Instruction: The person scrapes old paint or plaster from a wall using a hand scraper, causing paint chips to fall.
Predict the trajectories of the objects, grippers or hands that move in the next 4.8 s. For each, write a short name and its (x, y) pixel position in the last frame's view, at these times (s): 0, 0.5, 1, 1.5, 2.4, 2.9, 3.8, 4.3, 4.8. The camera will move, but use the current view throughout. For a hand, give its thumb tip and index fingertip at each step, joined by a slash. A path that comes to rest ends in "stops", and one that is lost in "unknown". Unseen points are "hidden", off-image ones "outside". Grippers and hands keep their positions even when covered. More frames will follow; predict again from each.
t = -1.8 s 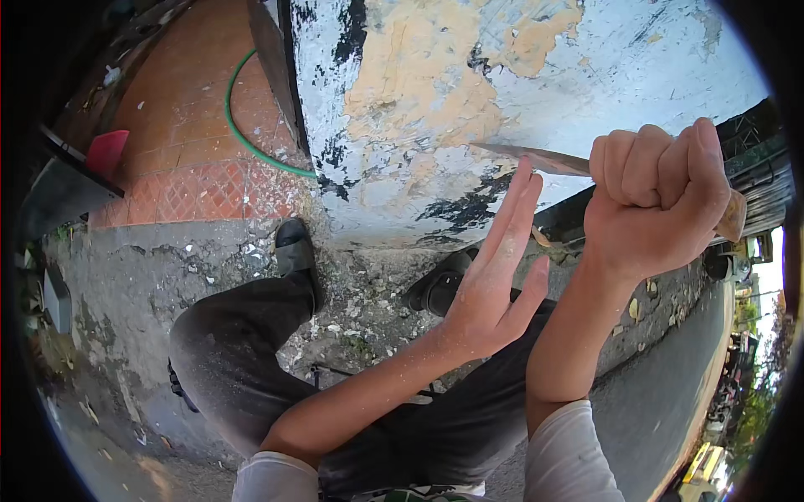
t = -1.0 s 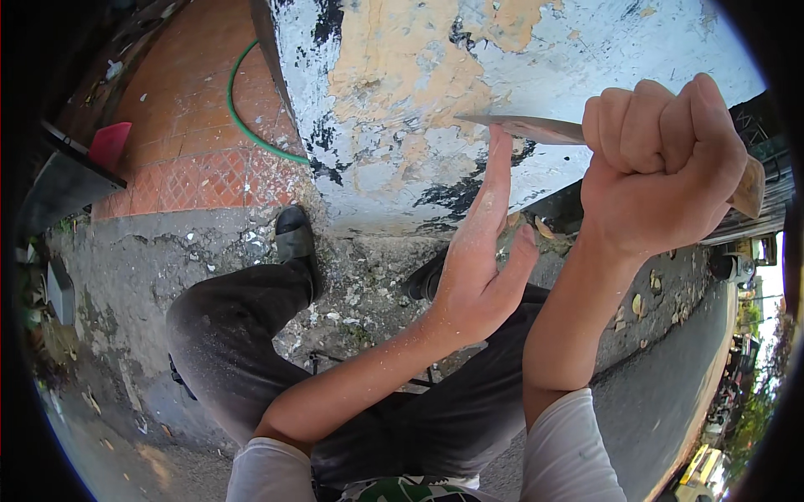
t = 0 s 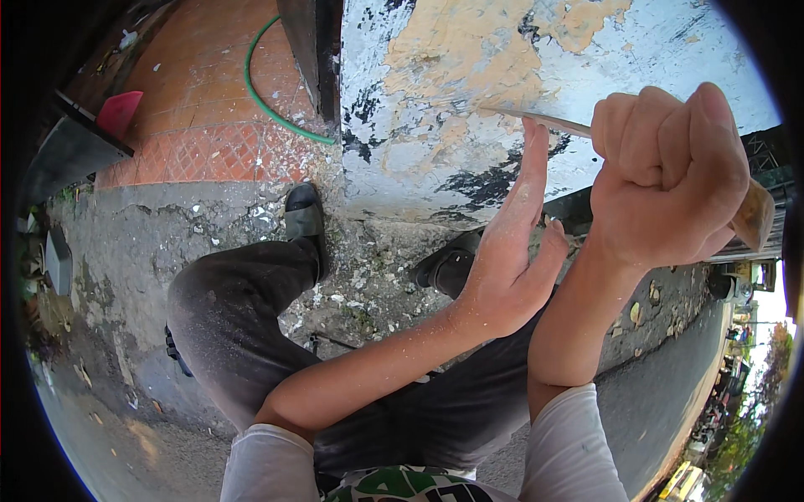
metal scraper with wooden handle: (573, 127) (572, 129) (602, 143) (577, 140) (561, 134) (559, 130) (585, 134) (565, 132) (563, 129)
left hand: (563, 224)/(527, 135) (548, 233)/(527, 131) (566, 236)/(574, 143) (535, 249)/(540, 176) (531, 225)/(510, 156) (534, 225)/(503, 166) (550, 225)/(526, 160) (550, 233)/(529, 165) (553, 241)/(534, 163)
right hand: (711, 119)/(682, 187) (709, 131)/(670, 175) (749, 153)/(720, 214) (696, 123)/(658, 196) (629, 88)/(626, 146) (671, 88)/(635, 151) (700, 124)/(653, 174) (649, 85)/(624, 143) (645, 80)/(619, 138)

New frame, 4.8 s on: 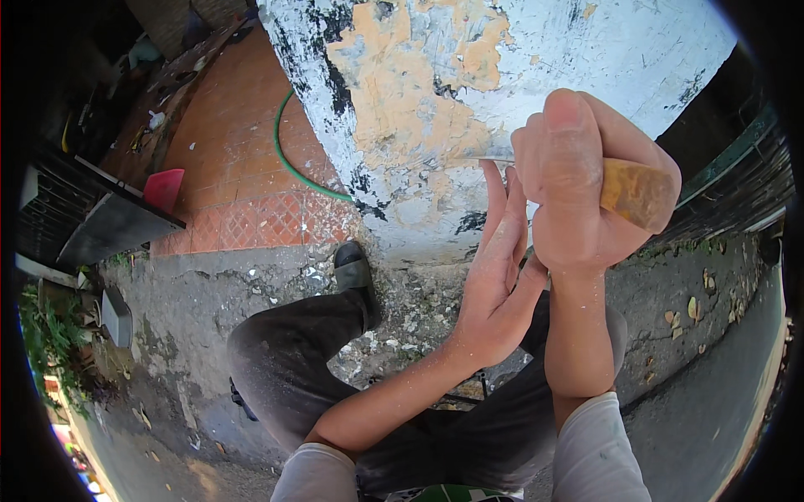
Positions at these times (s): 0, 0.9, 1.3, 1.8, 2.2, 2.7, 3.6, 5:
metal scraper with wooden handle: (505, 159) (487, 169) (495, 168) (603, 216) (564, 206) (516, 82) (447, 140) (464, 101)
left hand: (536, 259)/(514, 191) (528, 259)/(488, 191) (533, 256)/(487, 182) (522, 236)/(483, 177) (430, 175)/(392, 126) (245, 94)/(228, 35) (428, 154)/(388, 109) (431, 99)/(461, 101)
right hand: (524, 94)/(532, 155) (494, 122)/(519, 168) (510, 112)/(537, 170) (740, 126)/(697, 97) (675, 223)/(687, 198) (560, 214)/(563, 64) (463, 231)/(482, 153) (515, 173)/(508, 106)

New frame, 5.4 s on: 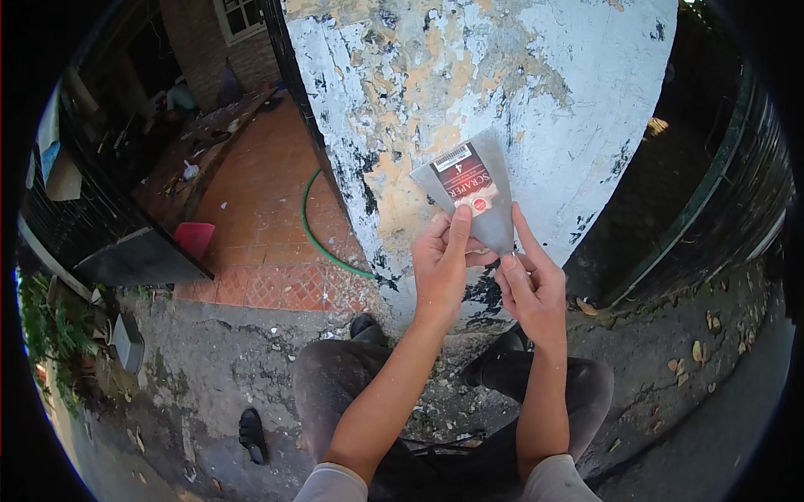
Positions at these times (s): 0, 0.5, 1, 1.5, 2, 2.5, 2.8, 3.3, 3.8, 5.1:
metal scraper with wooden handle: (481, 207) (456, 189) (489, 201) (495, 197) (490, 193) (472, 196) (445, 206) (377, 132) (477, 209) (423, 194)
left hand: (462, 207)/(479, 210) (433, 189)/(452, 191) (467, 198)/(484, 209) (474, 194)/(490, 203) (471, 184)/(486, 197) (454, 194)/(470, 204) (426, 206)/(445, 218) (346, 134)/(381, 141) (459, 210)/(478, 216) (409, 199)/(424, 224)
right hand: (507, 260)/(514, 212) (483, 247)/(496, 196) (506, 251)/(518, 210) (517, 249)/(529, 206) (509, 242)/(520, 202) (501, 250)/(511, 203) (474, 257)/(478, 211) (427, 198)/(428, 132) (502, 264)/(515, 212) (417, 255)/(448, 216)

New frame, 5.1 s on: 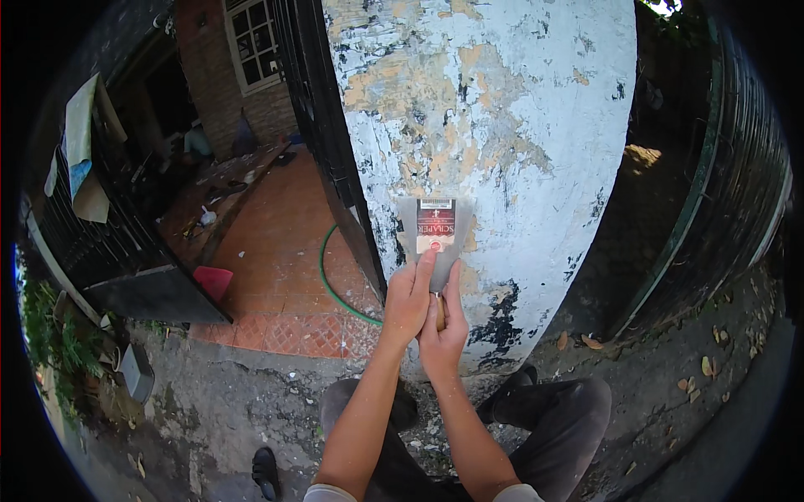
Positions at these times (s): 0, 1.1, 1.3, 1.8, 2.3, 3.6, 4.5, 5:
metal scraper with wooden handle: (437, 248) (435, 244) (447, 222) (467, 257) (461, 235) (431, 354) (446, 377) (477, 411)
left hand: (427, 253)/(438, 273) (417, 241)/(435, 259) (428, 215)/(451, 236) (445, 252)/(474, 275) (444, 234)/(465, 255) (425, 375)/(431, 389) (437, 387)/(442, 391) (444, 393)/(451, 392)
right hand: (433, 298)/(458, 266) (424, 299)/(451, 267) (438, 280)/(467, 244) (464, 314)/(493, 275) (457, 289)/(483, 253) (444, 397)/(447, 386) (448, 419)/(463, 405) (451, 420)/(448, 405)

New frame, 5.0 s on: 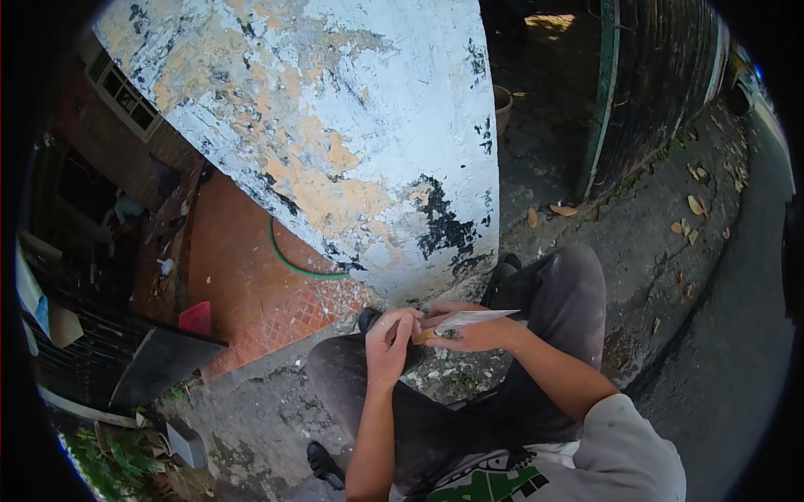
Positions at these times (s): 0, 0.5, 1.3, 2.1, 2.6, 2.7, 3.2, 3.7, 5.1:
metal scraper with wooden handle: (455, 323) (462, 294) (445, 251) (406, 227) (407, 236) (405, 236) (402, 234) (388, 237) (395, 244)
left hand: (411, 318)/(418, 313) (447, 327)/(444, 303) (437, 298)/(438, 281) (361, 229)/(382, 219) (363, 232)/(379, 228) (363, 233)/(377, 229) (358, 231)/(372, 230) (349, 239)/(363, 238) (356, 238)/(372, 239)
right hand: (432, 342)/(424, 327) (444, 339)/(444, 325) (458, 268)/(448, 246) (433, 254)/(426, 209) (430, 262)/(433, 220) (429, 265)/(430, 226) (424, 261)/(427, 227) (416, 267)/(411, 228) (406, 270)/(411, 243)

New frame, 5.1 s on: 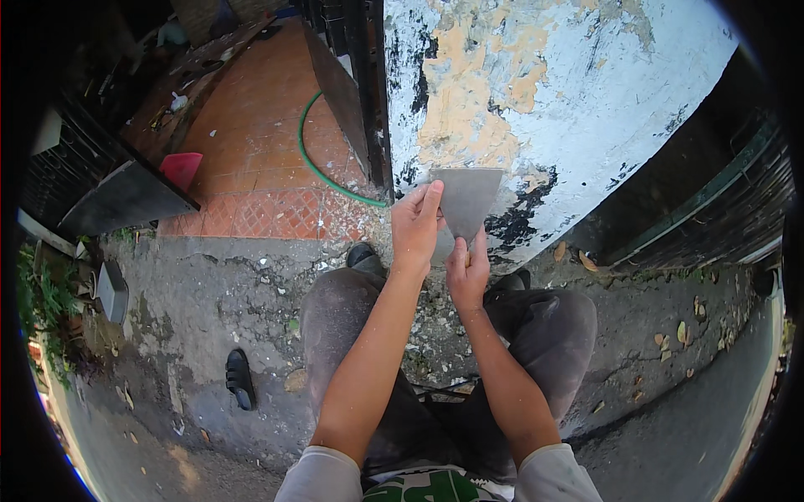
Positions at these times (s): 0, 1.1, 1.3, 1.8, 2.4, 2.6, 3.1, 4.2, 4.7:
metal scraper with wooden handle: (466, 211) (472, 212) (464, 211) (467, 196) (495, 232) (478, 226) (467, 235) (472, 228) (466, 237)
left hand: (438, 181)/(449, 192) (442, 192)/(455, 203) (436, 191)/(446, 203) (436, 181)/(448, 193) (467, 209)/(476, 228) (452, 205)/(462, 222) (446, 220)/(454, 236) (450, 217)/(458, 234) (448, 225)/(454, 239)
right hand: (457, 241)/(475, 217) (473, 256)/(469, 262) (461, 250)/(453, 255) (467, 230)/(465, 230) (487, 268)/(475, 271) (472, 261)/(460, 268) (463, 269)/(457, 286) (471, 261)/(473, 273) (461, 266)/(459, 285)

